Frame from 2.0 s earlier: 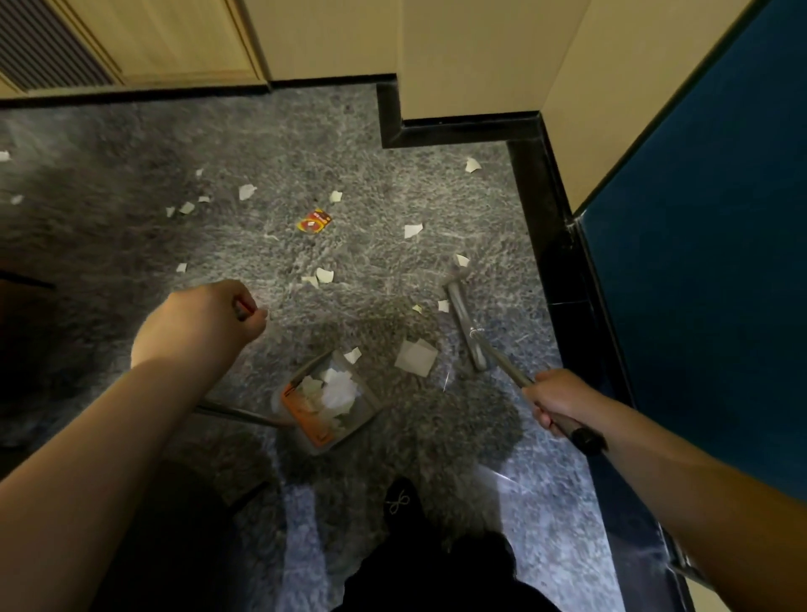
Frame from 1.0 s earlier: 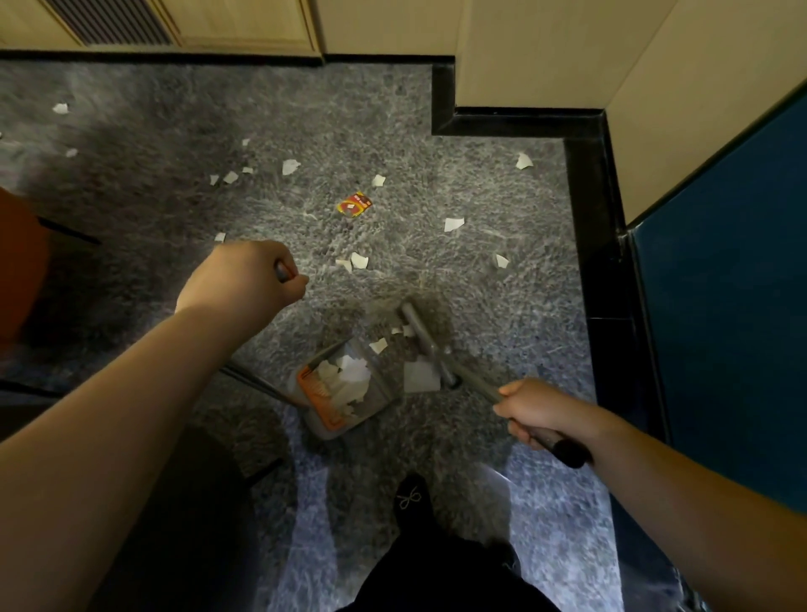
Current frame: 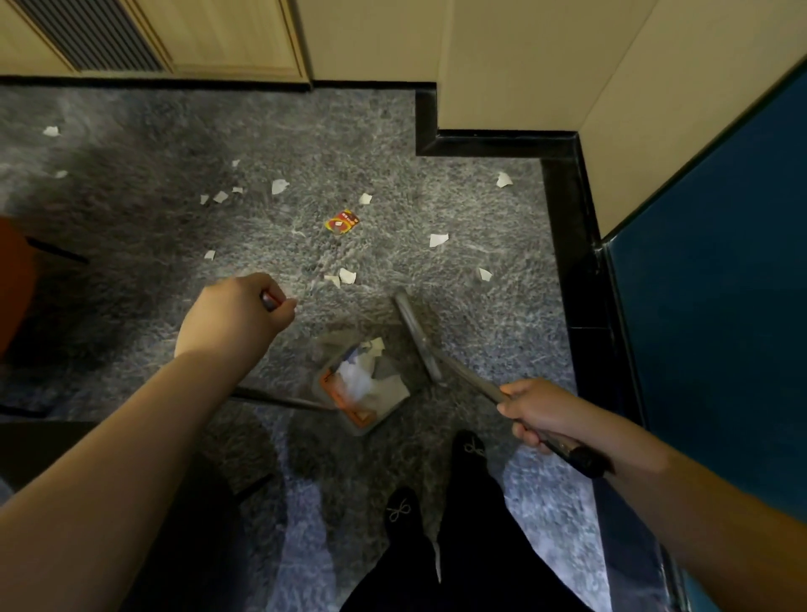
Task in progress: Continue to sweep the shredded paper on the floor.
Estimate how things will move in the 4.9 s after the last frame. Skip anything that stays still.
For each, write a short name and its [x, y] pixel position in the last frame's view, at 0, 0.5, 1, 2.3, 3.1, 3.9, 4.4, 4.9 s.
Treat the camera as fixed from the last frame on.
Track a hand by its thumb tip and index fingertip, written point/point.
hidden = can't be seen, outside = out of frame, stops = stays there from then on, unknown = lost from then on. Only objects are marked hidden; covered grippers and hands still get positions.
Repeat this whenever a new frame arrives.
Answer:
gray dustpan with orange comb: [362, 384] [369, 383] [337, 376] [298, 425] [359, 343] [454, 197] [452, 171] [442, 141]
gray broom with metal handle: [445, 360] [452, 328] [416, 317] [386, 381] [458, 319] [554, 202] [501, 195] [530, 154]
pile of shredded paper: [363, 381] [370, 378] [338, 375] [301, 421] [359, 338] [455, 196] [451, 170] [444, 139]
square translucent paper piece: [390, 392] [395, 394] [360, 393] hidden hidden hidden hidden hidden
white paper scrap: [438, 240] [438, 240] [438, 240] [438, 240] [438, 240] [438, 240] [424, 231] [426, 219]
white paper scrap: [484, 274] [484, 274] [484, 274] [484, 274] [484, 274] [484, 274] [434, 259] [433, 244]
left hand: [294, 298]/[282, 306] [266, 307]/[253, 321] [261, 310]/[251, 317] [196, 402]/[187, 414] [256, 334]/[247, 343] [401, 157]/[392, 164] [399, 135]/[393, 140] [380, 101]/[374, 108]
right hand: [500, 407]/[501, 386] [500, 355]/[500, 339] [458, 331]/[455, 322] [448, 419]/[447, 396] [507, 365]/[509, 349] [576, 223]/[582, 225] [531, 208]/[529, 210] [556, 173]/[552, 182]

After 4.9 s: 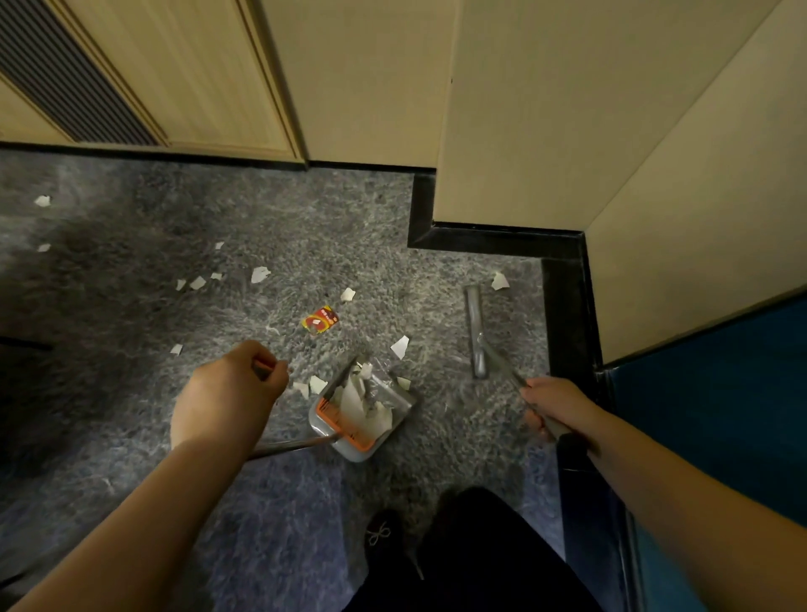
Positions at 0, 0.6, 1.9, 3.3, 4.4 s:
gray dustpan with orange comb: [361, 409] [405, 315] [364, 344] [377, 359] [321, 509]
gray broom with metal handle: [497, 358] [544, 263] [468, 288] [459, 322] [406, 378]
pile of shredded paper: [363, 406] [405, 313] [363, 344] [377, 359] [321, 509]
white paper scrap: [499, 281] [500, 275] [496, 258] [441, 323] [366, 414]
white paper scrap: [400, 346] [400, 346] [400, 346] [414, 321] [330, 440]
left hand: [281, 361]/[271, 374] [328, 288]/[322, 298] [283, 342]/[276, 359] [270, 374]/[251, 390] [210, 561]/[205, 573]
right hand: [525, 395]/[522, 398] [563, 281]/[567, 288] [504, 313]/[494, 307] [500, 350]/[493, 343] [448, 394]/[440, 374]

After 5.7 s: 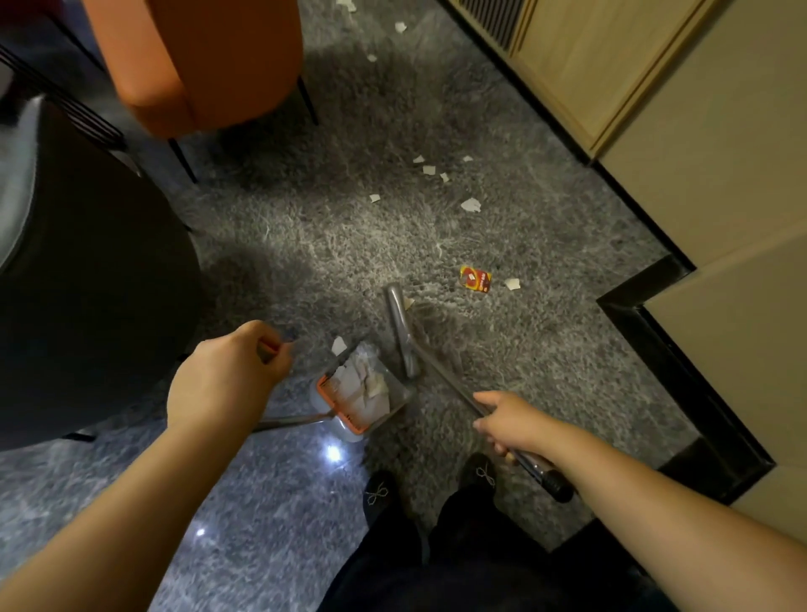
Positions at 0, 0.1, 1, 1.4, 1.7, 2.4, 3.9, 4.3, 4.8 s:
gray dustpan with orange comb: [361, 390] [352, 381] [292, 343] [265, 367] [231, 402] outside hidden hidden hidden
gray broom with metal handle: [438, 366] [437, 354] [415, 301] [349, 370] [328, 391] [157, 544] outside outside outside
pile of shredded paper: [361, 389] [352, 380] [290, 341] [264, 365] [230, 400] outside hidden hidden hidden
left hand: [287, 340]/[276, 346] [273, 339]/[262, 348] [209, 281]/[195, 286] [187, 324]/[174, 330] [146, 404]/[128, 409] outside unknown
right hand: [475, 422]/[471, 391] [477, 409]/[473, 378] [457, 325]/[447, 316] [396, 389]/[388, 372] [376, 410]/[367, 392] [225, 512]/[209, 514] outside outside outside

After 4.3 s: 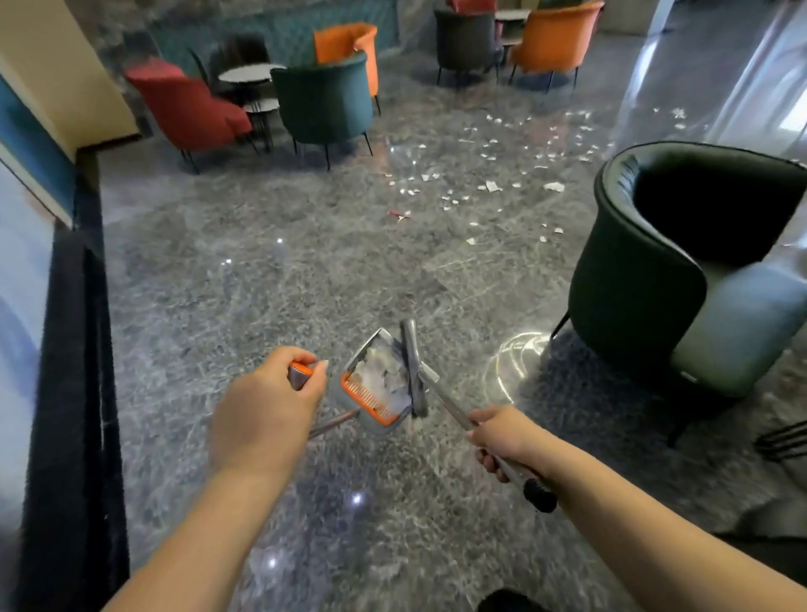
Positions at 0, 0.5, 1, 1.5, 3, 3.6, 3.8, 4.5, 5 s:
gray dustpan with orange comb: [382, 377] [429, 214] [433, 141] [455, 96] [530, 32] [547, 17] [553, 12] outside outside
gray broom with metal handle: [443, 396] [461, 252] [459, 177] [474, 128] [540, 59] [556, 43] [561, 36] [596, 22] [609, 14]
pile of shredded paper: [382, 376] [429, 214] [432, 140] [455, 95] [530, 32] [548, 16] [554, 12] outside outside
left hand: [323, 365]/[313, 368] [397, 197]/[391, 201] [410, 130]/[406, 133] [435, 86]/[432, 87] [519, 26]/[517, 27] [537, 14]/[535, 13] [543, 9]/[542, 9] outside outside
right hand: [479, 439]/[461, 433] [482, 272]/[474, 280] [474, 189]/[469, 195] [482, 137]/[477, 140] [545, 62]/[541, 65] [559, 45]/[557, 49] [564, 40]/[561, 41] [599, 23]/[598, 26] [612, 15]/[610, 18]

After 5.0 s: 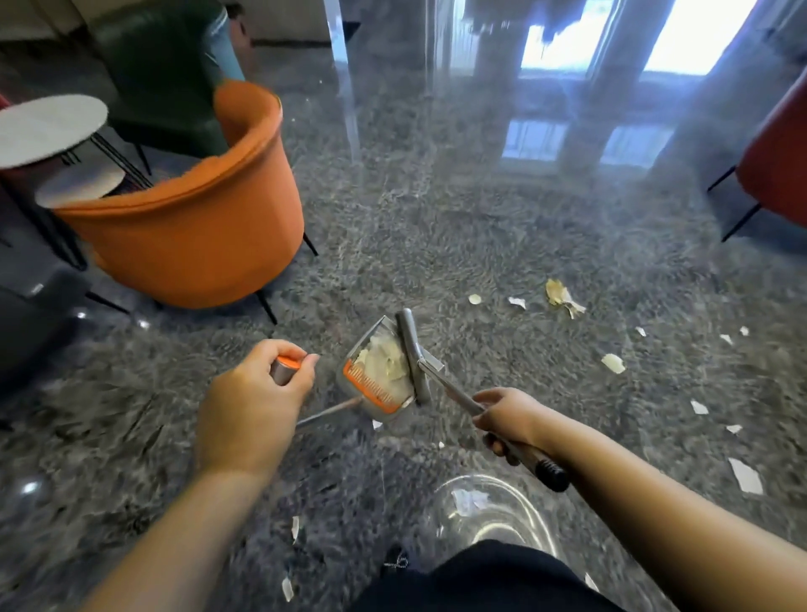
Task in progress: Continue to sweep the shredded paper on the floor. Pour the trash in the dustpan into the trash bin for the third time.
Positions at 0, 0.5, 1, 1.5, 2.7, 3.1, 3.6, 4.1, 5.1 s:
gray dustpan with orange comb: [382, 367] [389, 162] [365, 74] [350, 20] outside outside outside outside outside
gray broom with metal handle: [445, 382] [431, 206] [399, 120] [379, 63] outside outside outside outside outside
pile of shredded paper: [383, 362] [391, 160] [365, 73] [350, 19] outside outside outside outside outside
left hand: [312, 357]/[300, 367] [349, 153]/[341, 156] [336, 73]/[331, 72] [326, 15]/[321, 14] outside outside outside outside outside
right hand: [481, 420]/[465, 407] [450, 220]/[446, 217] [417, 126]/[412, 128] [390, 66]/[389, 71] outside outside outside outside outside

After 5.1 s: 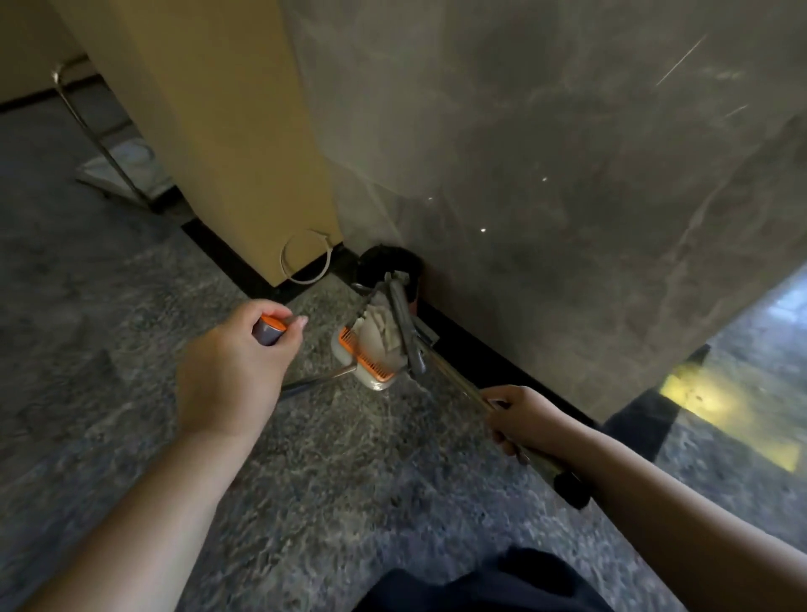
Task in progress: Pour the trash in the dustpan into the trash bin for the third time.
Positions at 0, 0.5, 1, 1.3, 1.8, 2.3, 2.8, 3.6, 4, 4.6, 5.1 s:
gray dustpan with orange comb: [376, 336] [418, 179] [414, 142] [425, 128] [462, 122] [463, 127] [469, 136] [469, 134] [465, 132] stops
gray broom with metal handle: [445, 366] [457, 220] [445, 180] [452, 174] [476, 171] [471, 180] [477, 184] [480, 173] [477, 180] [476, 175] [472, 183]
pile of shredded paper: [378, 334] [405, 205] [402, 173] [411, 163] [439, 161] [439, 162] [446, 177] [447, 174] [447, 172] [446, 175] [454, 180]
left hand: [303, 317]/[291, 321] [368, 143]/[353, 142] [377, 104]/[364, 98] [404, 105]/[397, 96] [453, 116]/[442, 113] [456, 127]/[438, 123] [476, 115]/[462, 111] [472, 118]/[460, 112] [464, 113]/[451, 105] [455, 115]/[444, 108] [452, 114]/[443, 104]
right hand: [492, 418]/[474, 401] [498, 238]/[485, 239] [481, 194]/[470, 196] [486, 185]/[473, 186] [499, 190]/[496, 188] [499, 199]/[490, 203] [503, 200]/[495, 208] [494, 194]/[497, 197] [490, 189]/[483, 195] [485, 193]/[481, 182] [479, 201]/[478, 193]

